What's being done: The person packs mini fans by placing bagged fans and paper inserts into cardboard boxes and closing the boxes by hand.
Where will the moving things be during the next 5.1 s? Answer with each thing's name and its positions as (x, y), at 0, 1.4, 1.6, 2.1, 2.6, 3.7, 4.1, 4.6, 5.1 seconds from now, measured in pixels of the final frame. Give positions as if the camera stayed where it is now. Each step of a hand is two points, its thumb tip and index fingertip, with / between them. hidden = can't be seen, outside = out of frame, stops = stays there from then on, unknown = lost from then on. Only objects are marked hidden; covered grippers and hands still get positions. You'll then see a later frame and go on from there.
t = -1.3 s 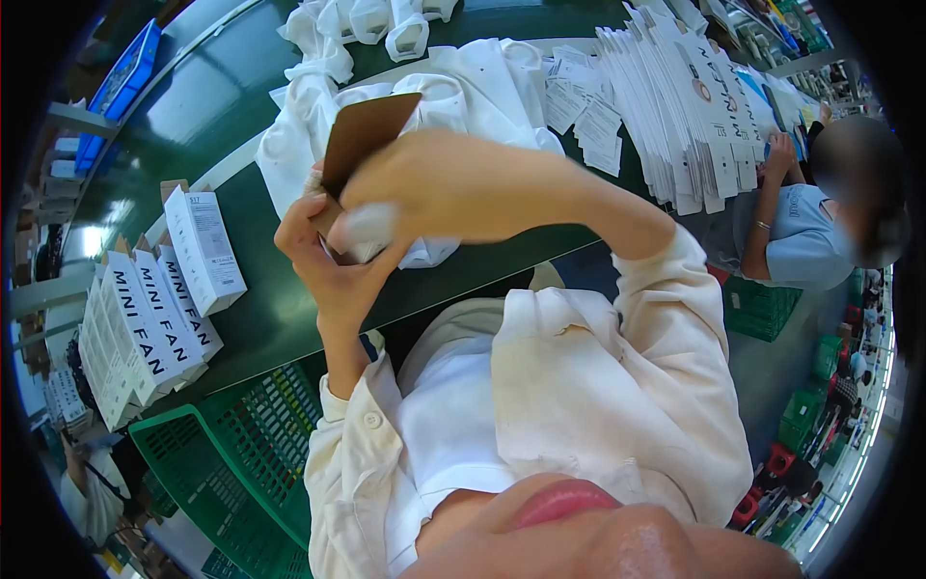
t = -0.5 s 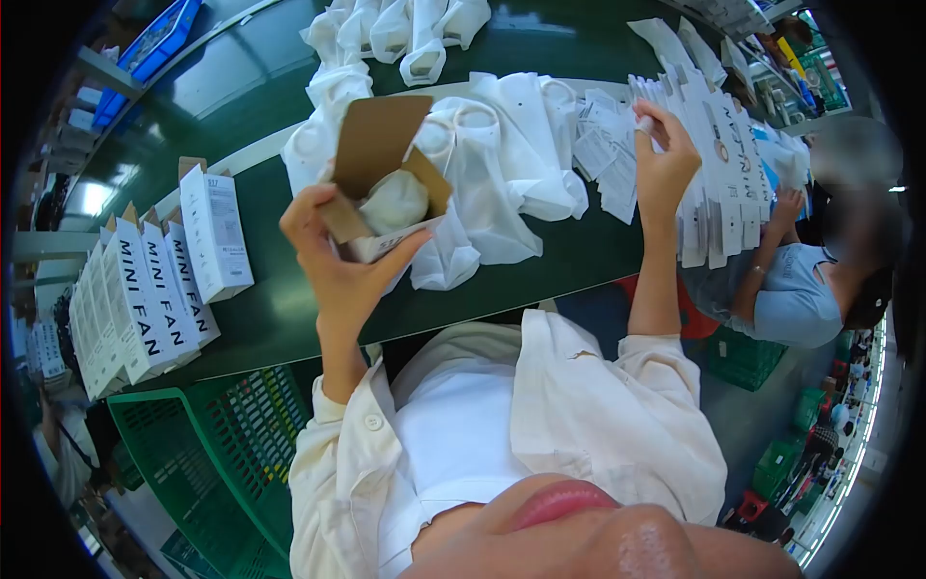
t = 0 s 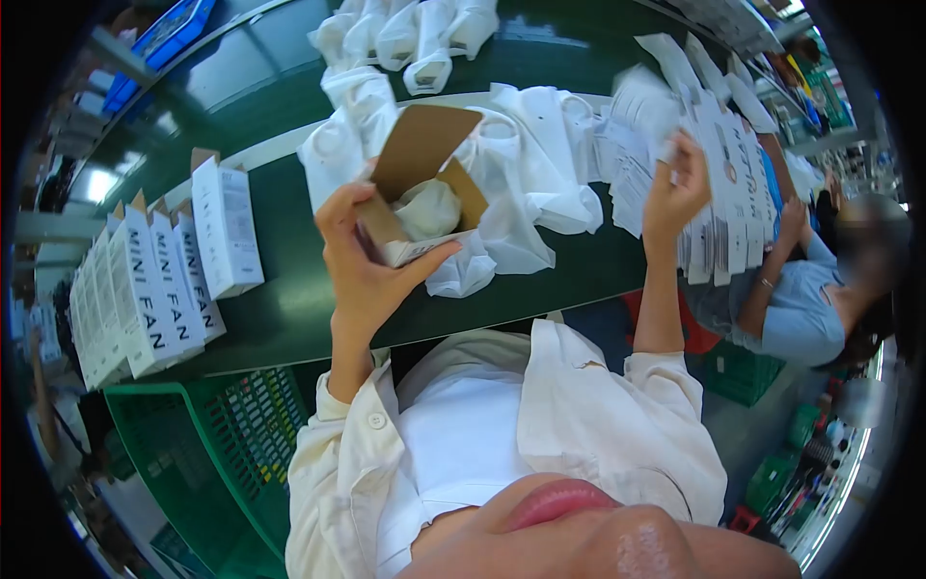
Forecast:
white mini fan box: (420, 200) (252, 113) stops
white mini fan box: (226, 227) (303, 218) (299, 231) (402, 277) (430, 234) (424, 233) (413, 262) (219, 114) (227, 108)
fan in white bag: hidden (382, 58) (401, 30) (340, 221) hidden (415, 232) hidden hidden hidden
left hand: (452, 248)/(367, 186) (314, 158)/(280, 142) (345, 182)/(313, 148) (428, 261)/(325, 228) (455, 272)/(363, 229) (446, 266)/(367, 213) (446, 260)/(394, 218) (251, 65)/(204, 59) (313, 78)/(308, 72)
right hand: (661, 146)/(671, 138) (387, 70)/(360, 55) (394, 17)/outside (352, 187)/(332, 198) (457, 273)/(439, 263) (687, 186)/(698, 168) (428, 256)/(407, 247) (348, 78)/(326, 46) (402, 50)/(392, 45)

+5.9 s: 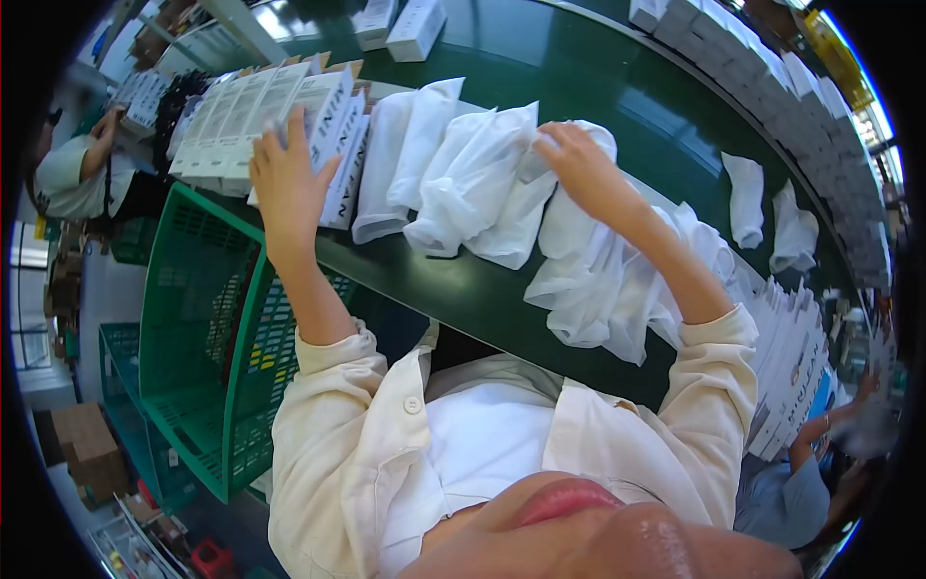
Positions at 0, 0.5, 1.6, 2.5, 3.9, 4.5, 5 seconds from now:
white mini fan box: (311, 130) (437, 159) (505, 235) (553, 245) (536, 233) (571, 229) (535, 53)
white mini fan box: (340, 156) (340, 156) (340, 156) (340, 156) (340, 156) (340, 156) (323, 123)
fan in white bag: (576, 188) (576, 177) (588, 178) hidden (579, 257) (544, 228) hidden
fan in white bag: (521, 210) (517, 163) stops
left hand: (315, 155)/(296, 111) (413, 223)/(376, 149) (548, 275)/(505, 174) (545, 305)/(516, 204) (545, 291)/(495, 190) (566, 266)/(536, 194) (351, 133)/(327, 104)
right hand: (551, 166)/(532, 149) (564, 213)/(550, 200) (686, 63)/(698, 58) (537, 300)/(540, 285) (705, 346)/(710, 336) (542, 291)/(550, 238) (578, 48)/(576, 55)

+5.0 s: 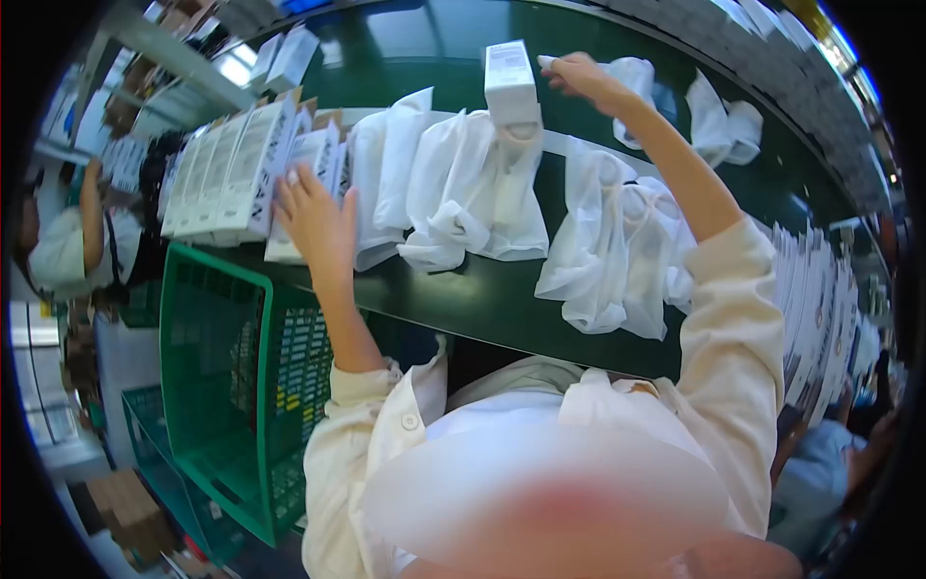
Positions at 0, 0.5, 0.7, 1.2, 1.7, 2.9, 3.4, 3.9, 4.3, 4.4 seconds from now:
white mini fan box: (304, 188) (296, 228) (489, 243) (555, 270) (562, 281) (615, 295) (449, 275) (473, 287) (385, 270) (408, 246)
fan in white bag: (631, 98) (625, 79) (623, 74) (638, 261) (550, 276) (598, 298) (483, 250) (508, 272) (409, 247) (411, 209)
paper insert: hidden hidden hidden hidden hidden (627, 259) (477, 201) (504, 251) (401, 208) (411, 167)
left hand: (335, 191)/(304, 168) (315, 248)/(295, 218) (500, 286)/(486, 253) (577, 324)/(535, 219) (580, 310)/(509, 226) (609, 315)/(577, 256) (541, 284)/(430, 218) (545, 290)/(464, 242) (478, 268)/(341, 229) (438, 239)/(335, 178)
right hand: (547, 55)/(546, 60) (619, 89)/(619, 61) (657, 66)/(668, 40) (728, 161)/(764, 126) (578, 272)/(589, 253) (601, 328)/(609, 298) (525, 317)/(536, 229) (519, 263)/(497, 244) (505, 270)/(502, 197) (479, 281)/(476, 202)

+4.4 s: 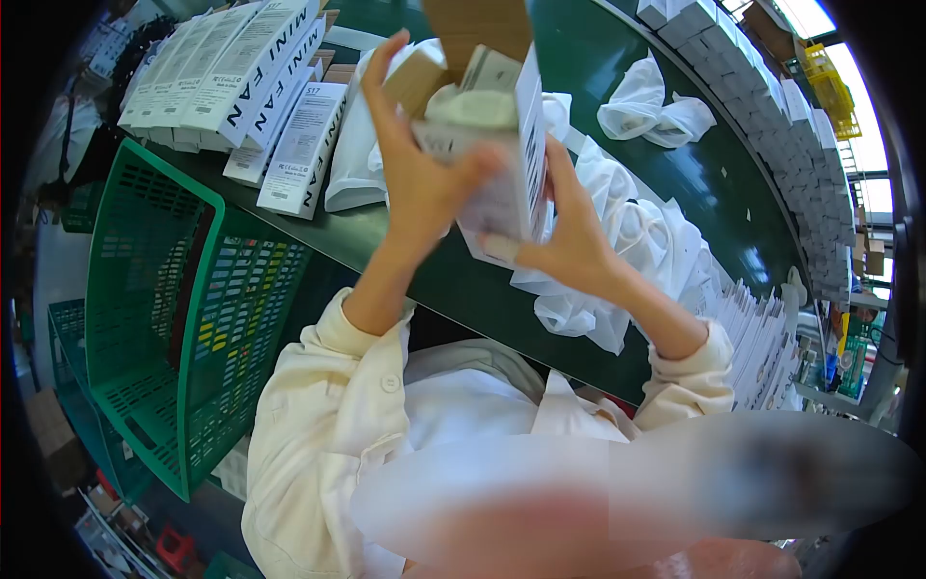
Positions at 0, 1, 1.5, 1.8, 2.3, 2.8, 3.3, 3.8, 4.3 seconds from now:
white mini fan box: (485, 138) (503, 3) stops
white mini fan box: (302, 149) (515, 160) (542, 233) (556, 225) (537, 225) (514, 173) (560, 242) (544, 86) outside
white mini fan box: (258, 75) (258, 75) (258, 75) (258, 75) (258, 75) (258, 75) (258, 75) (258, 75) (317, 8)
fan in white bag: (632, 98) (705, 58) (670, 176) (642, 181) (608, 194) (568, 210) (585, 267) hidden hidden
fan in white bag: (681, 122) (681, 122) (681, 122) (681, 122) (681, 122) (681, 122) (681, 122) (681, 122) (587, 59)
paper insert: hidden hidden hidden hidden (687, 358) (662, 339) hidden hidden hidden
left hand: (513, 145)/(406, 46) (503, 223)/(487, 159) (585, 251)/(565, 146) (574, 268)/(538, 159) (545, 269)/(543, 192) (547, 235)/(503, 129) (578, 259)/(558, 196) (463, 36)/outside (297, 60)/outside
right hand: (503, 214)/(529, 134) (780, 76)/(784, 69) (739, 129)/(775, 129) (710, 172)/(752, 165) (542, 269)/(549, 245) (676, 324)/(686, 321) (573, 269)/(584, 251) (549, 76)/(541, 76) (579, 58)/(571, 44)

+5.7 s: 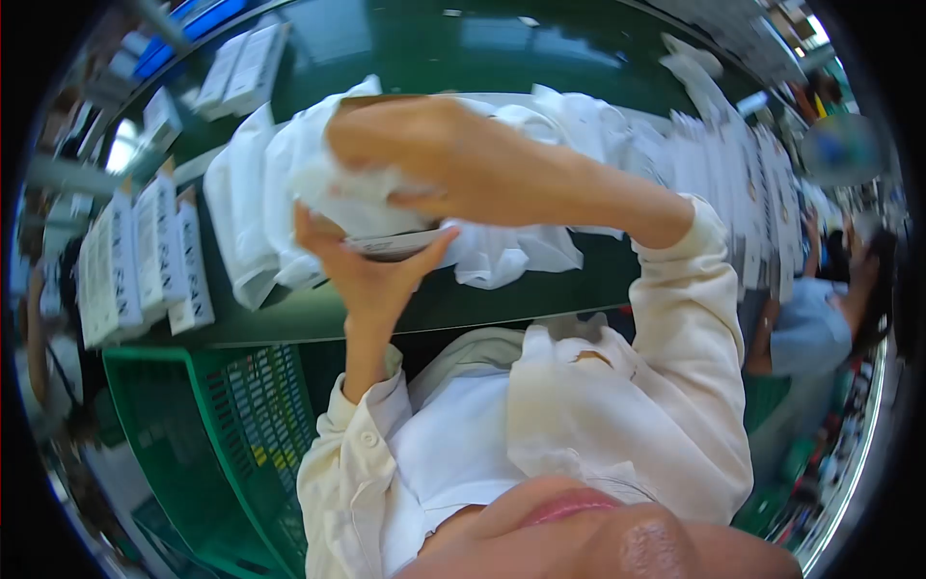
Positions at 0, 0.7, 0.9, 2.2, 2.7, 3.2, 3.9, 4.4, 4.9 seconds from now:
white mini fan box: (388, 217) (384, 194) (456, 184) (360, 31) stops
white mini fan box: (156, 246) (156, 246) (156, 246) (169, 222) (273, 190) (439, 224) (410, 200) (391, 212) (476, 190)
fan in white bag: (354, 195) (390, 216) (453, 203) hidden hidden hidden hidden hidden hidden
fan in white bag: (392, 149) (392, 149) (392, 149) (392, 149) (398, 134) (500, 110) (520, 213) (400, 238) (524, 209)
left hand: (444, 228)/(313, 196) (439, 241)/(326, 179) (468, 237)/(355, 177) (184, 205)/(157, 199) (303, 225)/(247, 221) (460, 229)/(378, 199) (464, 223)/(345, 171) (434, 248)/(342, 193) (503, 230)/(417, 161)
right hand: (391, 185)/(357, 172) (532, 173)/(558, 150) (635, 198)/(644, 191) (396, 63)/(397, 43) (401, 133)/(385, 100) outside (400, 161)/(403, 154) (577, 165)/(589, 136) (642, 206)/(652, 193)

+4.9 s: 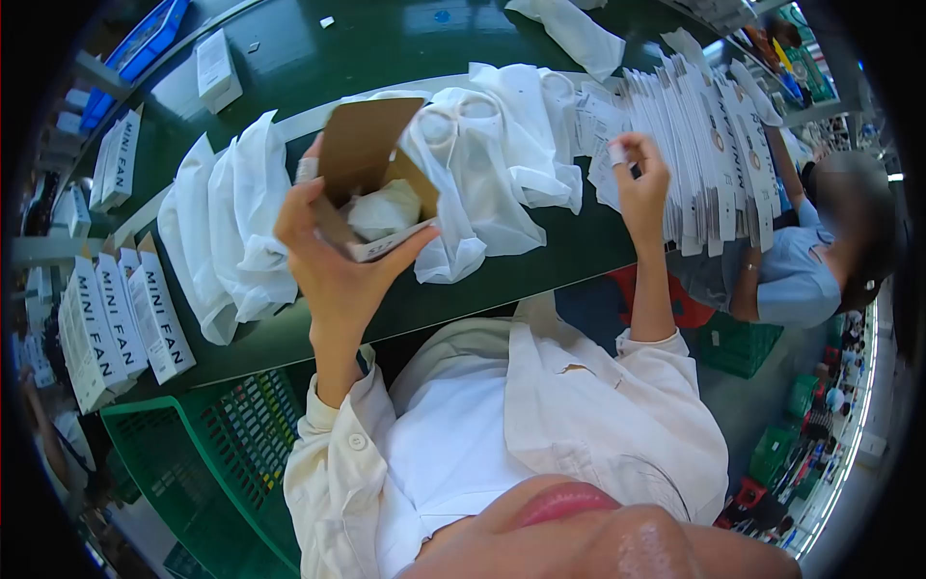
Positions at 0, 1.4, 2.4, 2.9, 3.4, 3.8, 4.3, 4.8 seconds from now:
white mini fan box: (373, 191) (285, 162) (193, 122) stops
white mini fan box: (159, 316) (159, 316) (179, 312) (216, 297) (311, 272) (294, 278) (274, 258) (286, 242)
fan in white bag: (349, 225) (349, 225) (371, 181) (286, 103) (112, 338) (191, 272) (231, 283) (288, 237)
left hand: (429, 222)/(317, 176) (254, 144)/(179, 149) (206, 286)/(165, 248) (295, 260)/(186, 272) (365, 235)/(254, 248) (347, 238)/(244, 233) (331, 236)/(234, 229) (336, 248)/(242, 236)
right hand: (591, 163)/(600, 147) (302, 158)/(299, 125) (392, 178)/(363, 168) outside (224, 163)/(220, 127) (213, 177)/(220, 179) (280, 198)/(275, 197) (317, 259)/(311, 254)

